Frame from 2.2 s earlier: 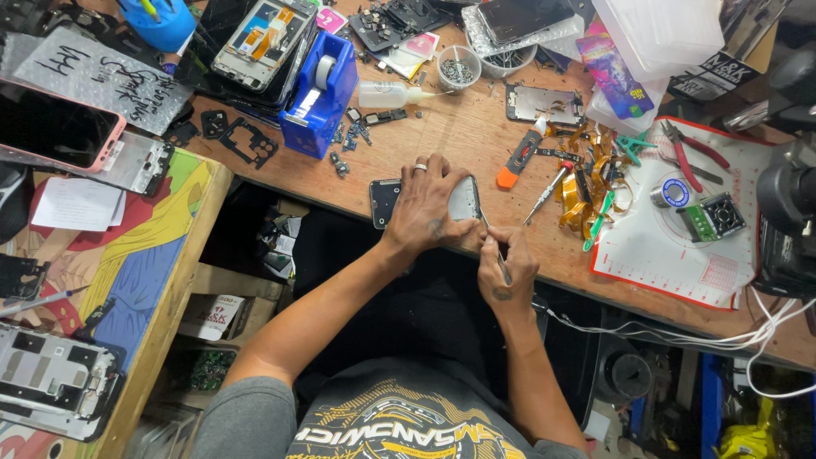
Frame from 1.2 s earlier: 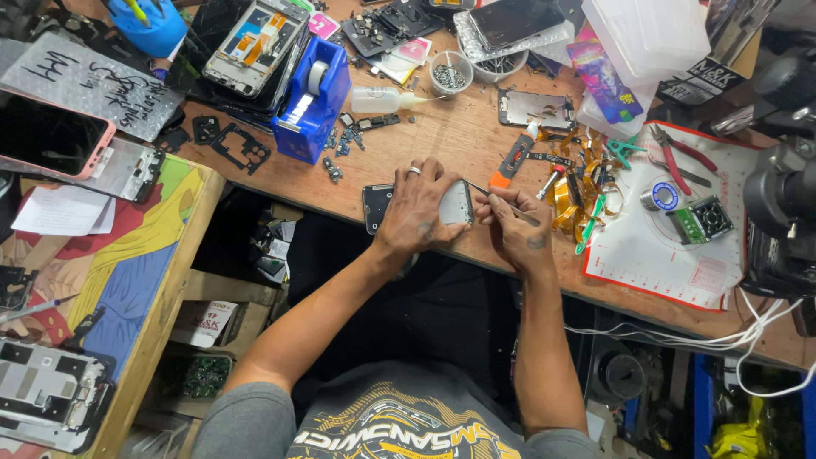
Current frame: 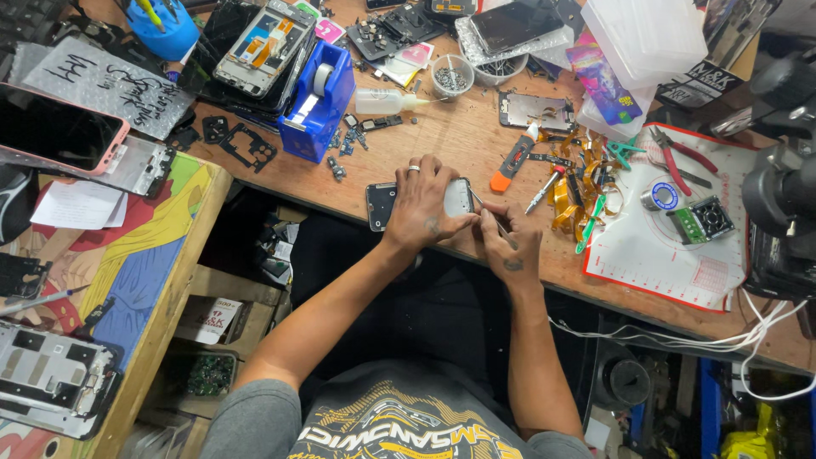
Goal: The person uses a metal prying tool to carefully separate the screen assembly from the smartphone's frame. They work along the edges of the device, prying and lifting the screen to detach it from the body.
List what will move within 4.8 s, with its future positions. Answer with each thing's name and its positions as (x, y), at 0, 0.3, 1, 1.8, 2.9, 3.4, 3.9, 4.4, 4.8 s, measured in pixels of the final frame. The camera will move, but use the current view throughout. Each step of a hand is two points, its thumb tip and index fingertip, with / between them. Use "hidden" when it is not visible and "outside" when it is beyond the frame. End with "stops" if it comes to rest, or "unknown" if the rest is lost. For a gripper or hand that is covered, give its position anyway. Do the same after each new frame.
thin metal prying tool: (496, 221) (494, 217) (507, 198) (497, 212) (486, 208) (508, 202) (512, 188) (504, 203) (518, 203)
silver and red screwdriver: (544, 190) (544, 190) (544, 190) (544, 190) (544, 190) (549, 176) (536, 161) (528, 166) (528, 166)
left hand: (475, 222)/(454, 174) (477, 219)/(456, 173) (472, 225)/(455, 173) (467, 207)/(454, 173) (467, 205)/(453, 172) (466, 211)/(456, 173) (466, 209)/(454, 174) (466, 207)/(455, 175) (471, 184)/(465, 169)
right hand: (486, 213)/(486, 206) (487, 209)/(487, 201) (497, 191)/(491, 186) (488, 201)/(486, 196) (478, 206)/(483, 198) (497, 192)/(492, 188) (504, 181)/(497, 178) (497, 197)/(494, 193) (509, 193)/(505, 188)

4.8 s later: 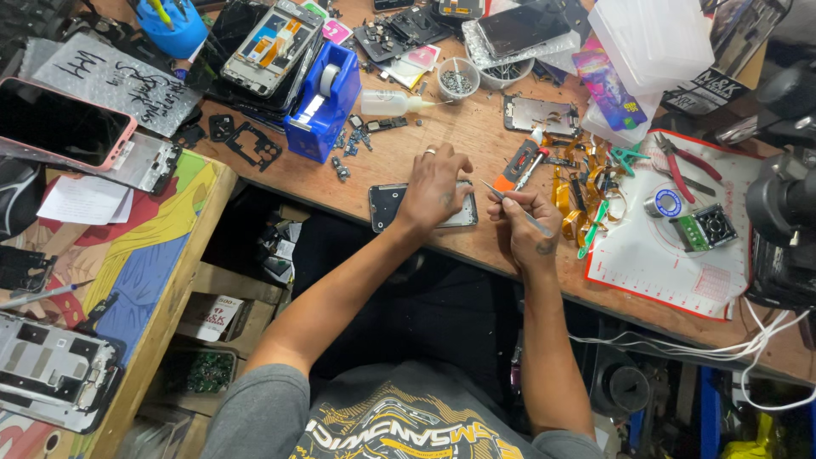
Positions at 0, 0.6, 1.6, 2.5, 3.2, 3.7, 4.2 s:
black and silver smartphone frame: (423, 207) (427, 205) (415, 201) (426, 211) (439, 189) stops
thin metal prying tool: (518, 209) (519, 210) (524, 223) (521, 240) (508, 260) (495, 262) (496, 254)
left hand: (471, 190)/(466, 175) (466, 182)/(466, 172) (483, 202)/(477, 198) (447, 241)/(465, 217) (459, 238)/(456, 203) (466, 231)/(457, 206) (466, 232)/(457, 207)
right hand: (509, 199)/(505, 194) (509, 198)/(506, 193) (519, 218)/(514, 213) (510, 229)/(508, 219) (499, 247)/(504, 240) (488, 248)/(494, 246) (486, 236)/(489, 234)

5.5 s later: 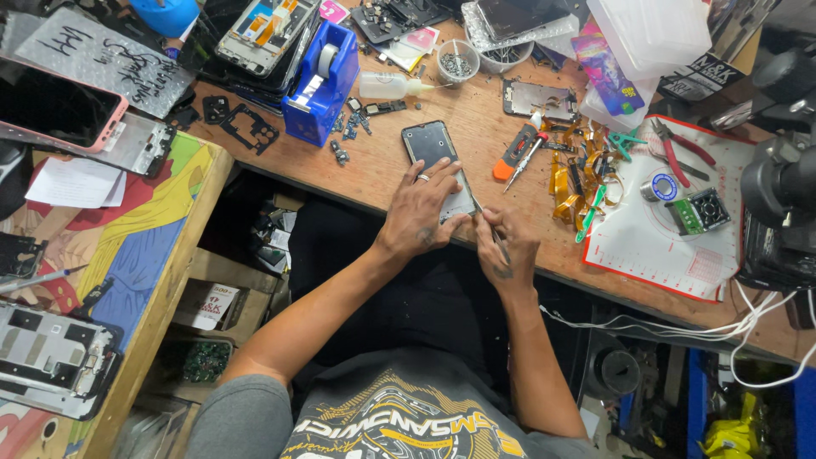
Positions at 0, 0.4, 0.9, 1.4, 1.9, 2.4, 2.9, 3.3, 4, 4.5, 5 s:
thin metal prying tool: (492, 232) (492, 249) (493, 242) (495, 239) (492, 239) (491, 244) (494, 241) (499, 237) (509, 234) (502, 235) (509, 233)
right hand: (483, 217)/(486, 215) (484, 235)/(491, 236) (486, 223)/(491, 225) (486, 223)/(491, 221) (486, 223)/(492, 225) (484, 225)/(486, 227) (482, 225)/(486, 224) (491, 223)/(496, 221) (499, 220)/(503, 219) (488, 216)/(493, 216) (498, 220)/(502, 218)

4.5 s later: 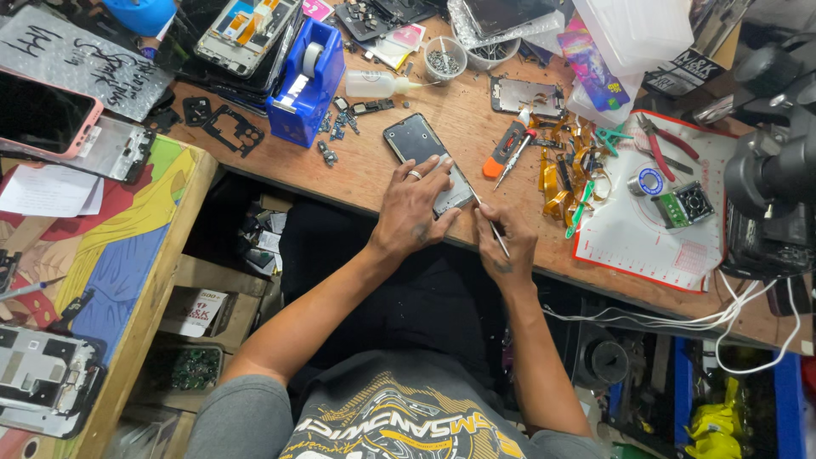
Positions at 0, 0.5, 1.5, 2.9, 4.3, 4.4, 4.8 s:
thin metal prying tool: (493, 228) (500, 227) (492, 222) (486, 210) (485, 202) (484, 201) (490, 219)
left hand: (455, 213)/(447, 191) (454, 215)/(446, 187) (452, 211)/(445, 184) (451, 211)/(444, 164) (449, 199)/(439, 167) (449, 199)/(436, 163) (449, 197)/(435, 158)
right hand: (479, 210)/(484, 210) (489, 213)/(492, 212) (479, 209)/(485, 206) (470, 194)/(472, 188) (469, 190)/(476, 187) (469, 190)/(476, 187) (478, 205)/(483, 201)

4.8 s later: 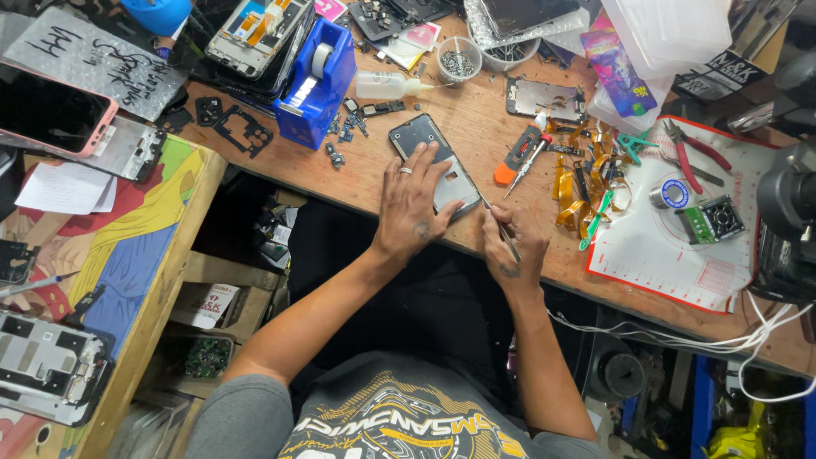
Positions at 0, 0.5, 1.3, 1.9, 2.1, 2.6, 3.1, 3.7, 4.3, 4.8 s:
thin metal prying tool: (501, 229) (485, 195) (486, 195) (505, 219) (502, 218) (495, 201) (490, 186) (512, 218) (522, 230) (497, 234)
left hand: (460, 205)/(447, 163) (458, 206)/(447, 165) (458, 207)/(447, 166) (458, 207)/(447, 166) (457, 208)/(446, 167) (457, 208)/(446, 166) (457, 209)/(445, 168) (458, 210)/(452, 182) (437, 266)/(409, 274) (458, 198)/(454, 163)
right hand: (490, 214)/(495, 210) (469, 178)/(476, 176) (471, 180)/(476, 178) (488, 203)/(494, 203) (486, 203)/(491, 200) (478, 187)/(482, 185) (472, 173)/(474, 172) (491, 209)/(491, 204) (506, 217)/(509, 214) (489, 219)/(496, 215)

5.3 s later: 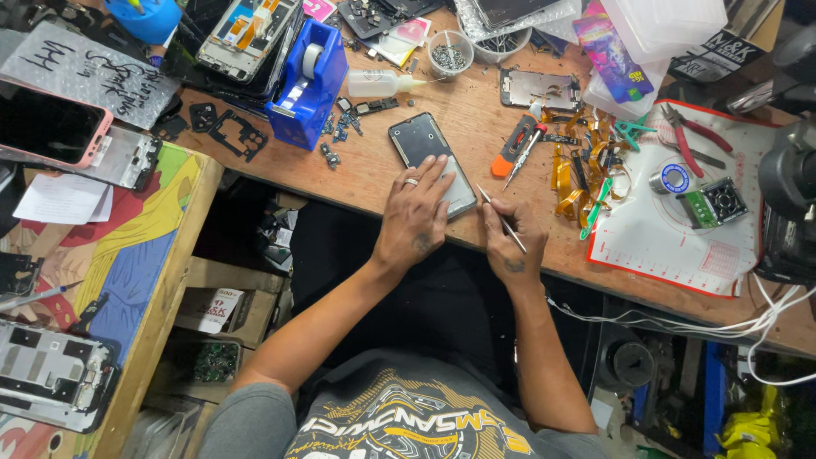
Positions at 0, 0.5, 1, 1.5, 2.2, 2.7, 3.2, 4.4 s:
thin metal prying tool: (502, 219) (489, 219) (476, 197) (481, 182) (468, 177) (473, 207) (468, 196) (471, 204)
left hand: (443, 204)/(450, 172) (451, 196)/(446, 181) (450, 199)/(443, 183) (448, 201)/(444, 181) (447, 203)/(444, 186) stops
right hand: (486, 207)/(493, 205) (474, 203)/(481, 202) (461, 177)/(467, 178) (462, 171)/(465, 171) (452, 164)/(459, 164) (462, 195)/(468, 193) (455, 177)/(461, 177) (462, 192)/(463, 185)

